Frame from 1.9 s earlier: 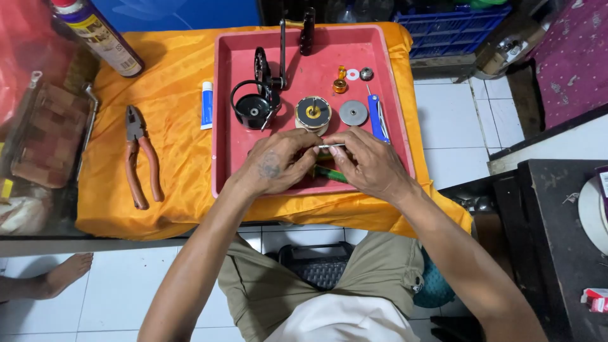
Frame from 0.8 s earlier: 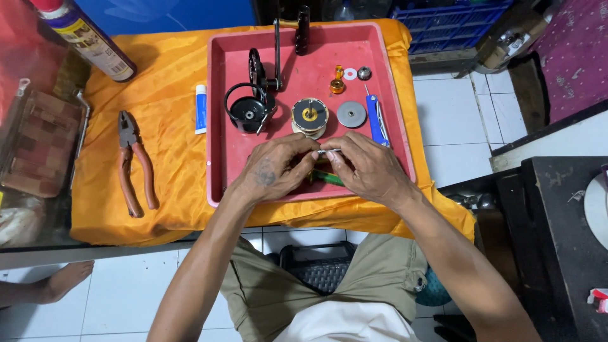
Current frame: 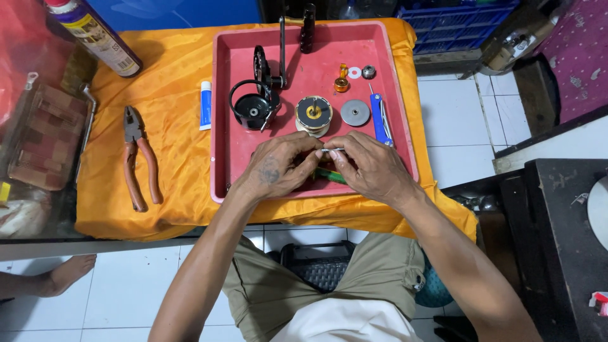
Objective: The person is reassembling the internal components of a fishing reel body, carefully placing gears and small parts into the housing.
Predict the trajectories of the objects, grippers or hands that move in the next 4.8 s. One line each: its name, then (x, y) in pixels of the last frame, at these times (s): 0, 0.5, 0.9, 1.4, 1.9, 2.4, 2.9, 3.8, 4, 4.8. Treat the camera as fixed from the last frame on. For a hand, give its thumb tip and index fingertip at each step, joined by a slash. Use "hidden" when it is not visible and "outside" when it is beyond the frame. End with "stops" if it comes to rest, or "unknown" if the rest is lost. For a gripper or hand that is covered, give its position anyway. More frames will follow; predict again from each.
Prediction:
small red screwdriver with clear end: hidden hidden hidden hidden hidden hidden hidden (275, 155) (276, 156) (296, 156)
left hand: (321, 155)/(320, 157) (321, 159)/(323, 154) (320, 158)/(324, 152) (322, 156)/(325, 154) (324, 156)/(315, 159) (325, 158)/(317, 161) (322, 160)/(309, 163) (321, 159)/(305, 165) (324, 161)/(304, 166) (319, 164)/(314, 163)
right hand: (334, 153)/(327, 146) (335, 155)/(327, 148) (335, 155)/(327, 148) (336, 155)/(328, 148) (336, 154)/(330, 145) (332, 154)/(328, 147) (333, 155)/(325, 148) (332, 158)/(342, 154) (333, 159)/(346, 156) (336, 163)/(348, 164)

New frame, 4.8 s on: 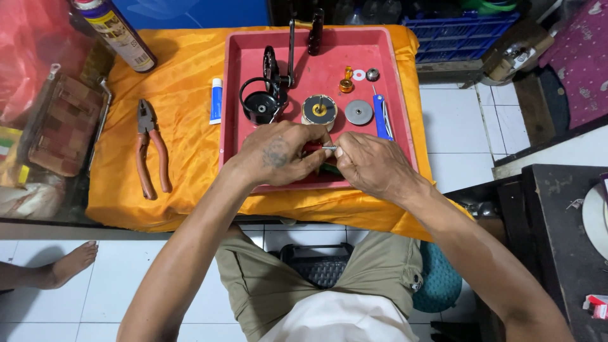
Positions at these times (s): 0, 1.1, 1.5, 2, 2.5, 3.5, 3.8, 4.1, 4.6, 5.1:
small red screwdriver with clear end: (302, 147) (285, 145) (287, 134) (282, 144) (279, 151) hidden hidden hidden hidden hidden
left hand: (324, 155)/(319, 155) (328, 157)/(322, 154) (331, 146)/(319, 140) (328, 152)/(309, 154) (328, 164)/(313, 165) (326, 157)/(309, 168) (323, 159)/(312, 166) (324, 159)/(320, 164) (324, 155)/(318, 166) (326, 154)/(326, 165)
right hand: (339, 156)/(351, 158) (341, 158)/(352, 159) (342, 149)/(355, 153) (340, 148)/(347, 146) (338, 162)/(350, 163) (335, 156)/(331, 147) (333, 154)/(329, 149) (336, 154)/(330, 148) stops

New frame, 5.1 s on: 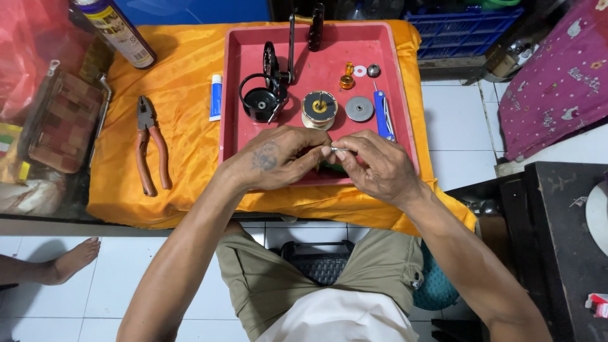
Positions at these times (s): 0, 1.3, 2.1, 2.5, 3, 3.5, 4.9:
thin silver metal shaft: (340, 149) (336, 148) (337, 146) (331, 145) (328, 144) stops
left hand: (326, 152)/(326, 162) (319, 152)/(332, 158) (326, 150)/(324, 161) (323, 150)/(311, 163) (322, 156)/(317, 158) (322, 152)/(315, 157) (315, 149)/(323, 153)
right hand: (341, 152)/(334, 145) (336, 151)/(330, 145) (339, 149)/(333, 143) (335, 149)/(328, 144) (337, 147)/(329, 143) (336, 148)/(329, 143) (330, 148)/(328, 124)

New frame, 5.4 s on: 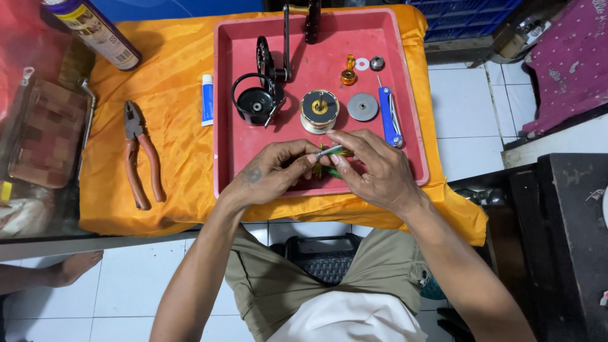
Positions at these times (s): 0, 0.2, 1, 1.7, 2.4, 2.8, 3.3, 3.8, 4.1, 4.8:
left hand: (317, 158)/(324, 168) (317, 158)/(325, 165) (320, 159)/(327, 169) (316, 165)/(316, 171) (320, 163)/(313, 172) (320, 166)/(310, 172) (321, 166)/(310, 169) (324, 164)/(317, 169) (326, 167)/(318, 170) (323, 163)/(322, 165)
right hand: (335, 154)/(328, 132) (335, 155)/(328, 134) (335, 155)/(327, 143) (332, 164)/(325, 158) (332, 161)/(325, 152) (335, 159)/(325, 150) (339, 159)/(327, 150) stops

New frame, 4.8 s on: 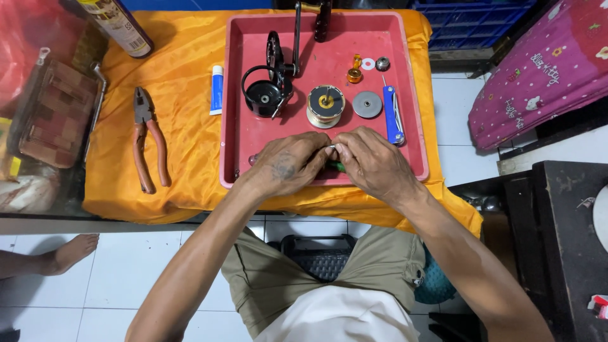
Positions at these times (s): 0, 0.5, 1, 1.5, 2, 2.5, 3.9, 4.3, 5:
thin silver metal shaft: (333, 146) (332, 146) (331, 147) (333, 148) (333, 150) (359, 137) (362, 149) (356, 131) (355, 139)
small red screwdriver with clear end: (289, 154) (289, 154) (288, 154) (290, 155) (290, 155) (294, 142) hidden hidden (315, 148)
left hand: (327, 153)/(326, 156) (328, 153)/(327, 155) (330, 154)/(325, 154) (330, 155)/(322, 157) (329, 155)/(319, 161) (341, 146)/(334, 151) (340, 154)/(341, 177) (337, 145)/(352, 162) (343, 141)/(360, 130)
right hand: (341, 147)/(333, 139) (341, 147)/(333, 141) (339, 148)/(332, 141) (339, 147)/(336, 143) (339, 149)/(338, 149) (355, 136)/(349, 136) (358, 154)/(352, 141) (353, 151)/(367, 102) (352, 153)/(354, 128)

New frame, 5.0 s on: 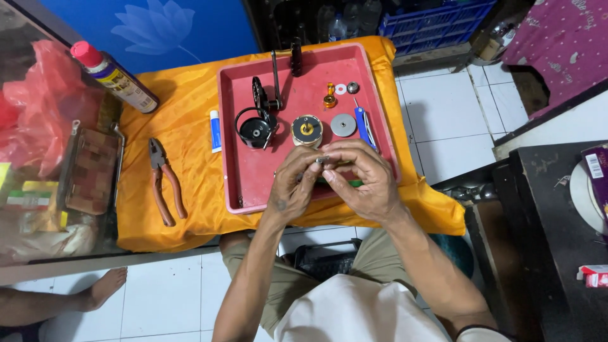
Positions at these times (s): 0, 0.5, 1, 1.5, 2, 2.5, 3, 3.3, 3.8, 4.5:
thin silver metal shaft: (328, 161) (338, 162) (344, 163) (331, 158) (318, 156) (316, 158) (331, 162) (345, 168) stops
small red screwdriver with clear end: (297, 172) (299, 172) (301, 173) (298, 171) hidden hidden hidden (299, 173) (302, 173) (318, 176)
left hand: (319, 163)/(332, 153) (326, 171)/(333, 154) (329, 174)/(335, 164) (320, 169)/(324, 158) (311, 167)/(317, 158) (308, 168)/(316, 158) (321, 171)/(325, 158) (323, 175)/(329, 168) (322, 175)/(333, 165) (328, 180)/(321, 166)
right hand: (326, 172)/(324, 153) (326, 170)/(327, 157) (337, 169)/(338, 161) (330, 177)/(331, 159) (328, 180)/(326, 159) (328, 180)/(327, 159) (335, 181)/(335, 161) (334, 178)/(332, 170) (333, 175)/(333, 168) (344, 167)/(342, 162)

